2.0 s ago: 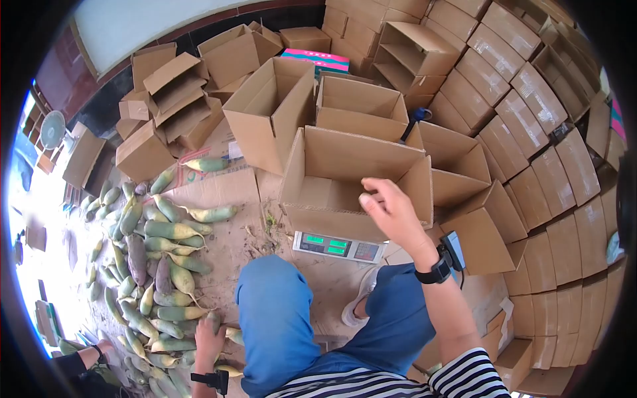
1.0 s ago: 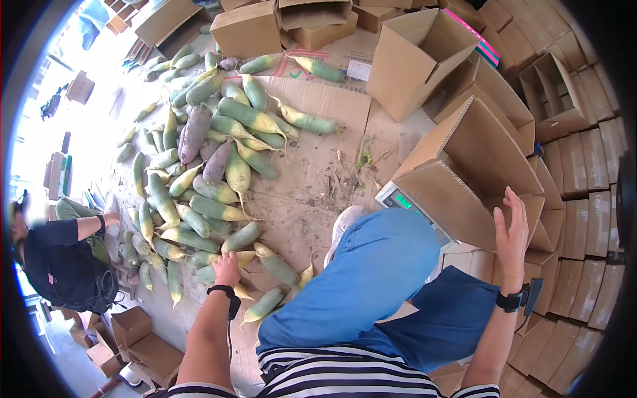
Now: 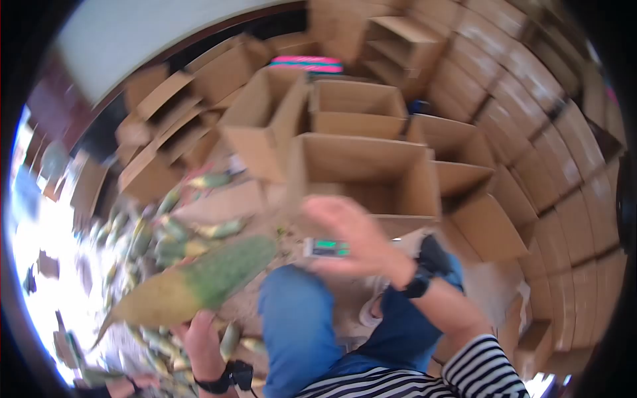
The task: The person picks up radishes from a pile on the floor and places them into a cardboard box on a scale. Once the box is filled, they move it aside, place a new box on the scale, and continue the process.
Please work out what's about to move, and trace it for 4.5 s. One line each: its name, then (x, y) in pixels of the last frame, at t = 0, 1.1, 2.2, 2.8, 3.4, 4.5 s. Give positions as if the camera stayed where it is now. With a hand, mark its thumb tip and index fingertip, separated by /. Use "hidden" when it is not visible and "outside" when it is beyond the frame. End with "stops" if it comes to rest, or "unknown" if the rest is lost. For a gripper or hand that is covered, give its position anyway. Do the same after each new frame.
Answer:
green radish with long root: (189, 286) (356, 202) hidden hidden hidden hidden
slender green and yellow radish: (265, 347) (265, 347) (265, 347) (258, 319) (334, 159) hidden
left hand: (204, 304)/(176, 266) (297, 291)/(283, 263) (270, 343)/(271, 353) (264, 331)/(258, 319) (322, 319)/(303, 266) (311, 326)/(293, 284)
right hand: (316, 263)/(308, 207) (362, 192)/(357, 181) (315, 255)/(306, 244) (318, 255)/(308, 242) (326, 185)/(335, 145) (316, 247)/(310, 240)

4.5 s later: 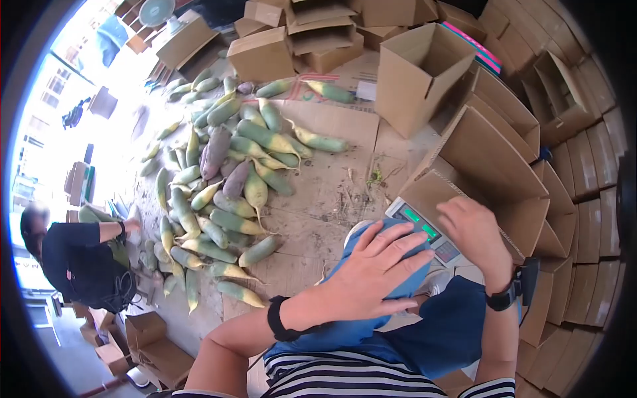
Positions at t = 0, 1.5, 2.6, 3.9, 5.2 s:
thick green radish: (259, 250) (376, 201) (500, 190) hidden (549, 190)
pale green radish: hidden hidden hidden (281, 309) (455, 182)
left hand: (403, 299)/(427, 249) (420, 240)/(395, 143) (417, 269)/(426, 225) (288, 314)/(282, 302) (547, 267)/(488, 134)
right hand: (446, 221)/(445, 211) (425, 221)/(453, 154) (500, 190)/(507, 177) (492, 192)/(500, 166) (377, 205)/(389, 147)

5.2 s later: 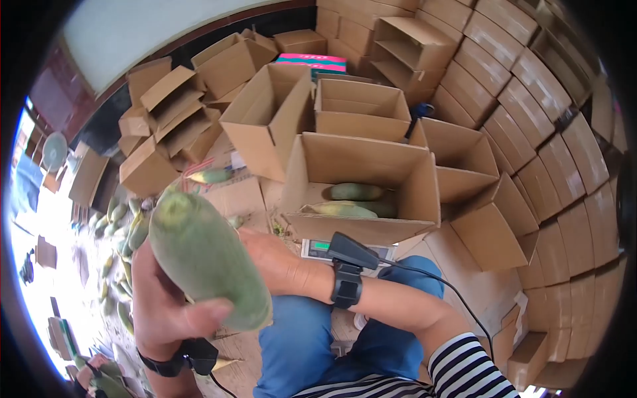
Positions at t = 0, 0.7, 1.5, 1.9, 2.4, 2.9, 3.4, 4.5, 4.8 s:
pale green radish: (211, 259) (281, 151) (331, 166) (363, 180) stops
green radish with yellow tip: hidden hidden hidden hidden hidden (292, 355) (282, 347) (334, 186) (332, 198)
left hand: (228, 310)/(204, 218) (305, 143)/(276, 124) (331, 164)/(306, 142) (294, 149)/(262, 133) (174, 186)/(179, 168) (292, 355)/(281, 353) (287, 353)/(278, 345) (302, 296)/(286, 269) (294, 295)/(279, 269)
right hand: (226, 278)/(213, 234) (347, 163)/(357, 154) (340, 194)/(342, 150) (377, 172)/(375, 157) (326, 204)/(319, 190) (329, 209)/(323, 201) (329, 212)/(325, 201) (352, 187)/(354, 169) (360, 196)/(360, 181)

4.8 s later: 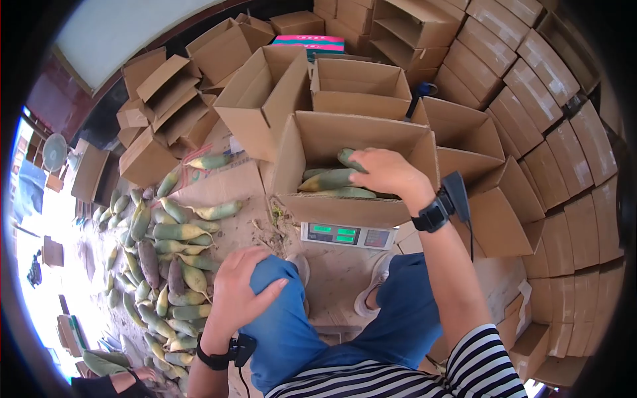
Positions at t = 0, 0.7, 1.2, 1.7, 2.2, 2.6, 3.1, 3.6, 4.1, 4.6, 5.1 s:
purple radish: (176, 277) (176, 277) (176, 277) (178, 275) (197, 239) (268, 191) (343, 184) (375, 182) (393, 181) stops
left hand: (283, 283)/(267, 256) (241, 280)/(251, 263) (197, 293)/(188, 290) (185, 287)/(169, 286) (202, 259)/(209, 250) (279, 265)/(238, 211) (284, 286)/(273, 253) (282, 297)/(266, 261) (220, 253)/(223, 248) (218, 239)/(219, 243) (202, 228)/(206, 233)
right hand: (355, 178)/(355, 162) (233, 293)/(217, 262) (230, 304)/(214, 284) (224, 288)/(225, 278) (226, 295)/(215, 268) (268, 235)/(275, 157) (384, 180)/(382, 160) (369, 132)/(372, 118) (220, 300)/(207, 275) (220, 285)/(207, 270) (221, 285)/(208, 271)

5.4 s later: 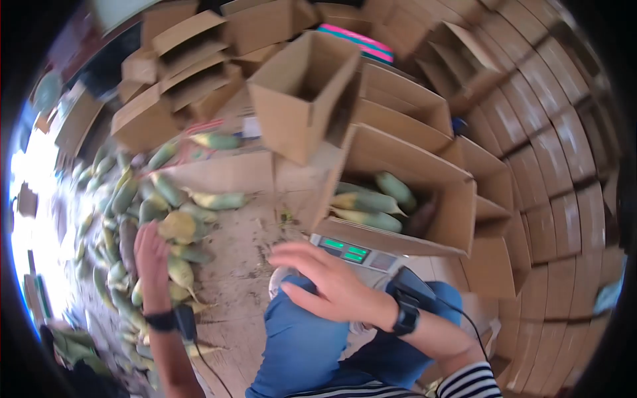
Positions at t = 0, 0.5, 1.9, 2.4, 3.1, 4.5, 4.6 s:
large green and yellow radish: (179, 227) (366, 255) (383, 220) stops
plump pale yellow-green radish: (181, 273) (181, 273) (181, 273) (181, 273) (181, 277) (403, 184) (385, 184)
left hand: (150, 226)/(153, 225) outside/(332, 357) (334, 351)/(326, 305) (206, 302)/(201, 302) (175, 279)/(180, 287) (333, 334)/(328, 303) (331, 334)/(326, 303)
right hand: (290, 293)/(278, 264) (368, 274)/(428, 204) (281, 359)/(262, 334) (264, 345)/(252, 328) (262, 337)/(245, 327) (407, 210)/(408, 159) (395, 212)/(388, 164)

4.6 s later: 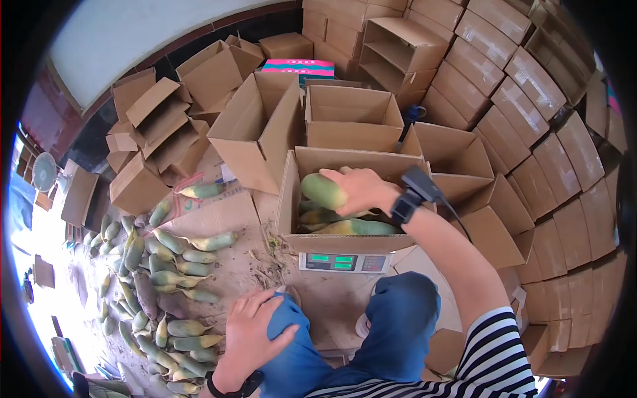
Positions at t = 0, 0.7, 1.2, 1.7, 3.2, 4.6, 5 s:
plump pale yellow-green radish: (328, 192) (332, 199) (332, 199) (319, 199) (215, 306) (203, 317) hidden
long green and yellow radish: (194, 342) (194, 342) (194, 342) (194, 342) (194, 342) (173, 311) (242, 312)
left hand: (293, 328)/(279, 301) (285, 332)/(271, 306) (287, 334)/(273, 311) (285, 330)/(269, 307) (233, 313)/(228, 313) (189, 323)/(170, 304) (210, 329)/(197, 278)
right hand: (343, 214)/(328, 174) (393, 255)/(383, 225) (409, 307)/(407, 281) (334, 214)/(317, 183) (255, 342)/(236, 324) (245, 332)/(219, 301) (327, 326)/(319, 267)

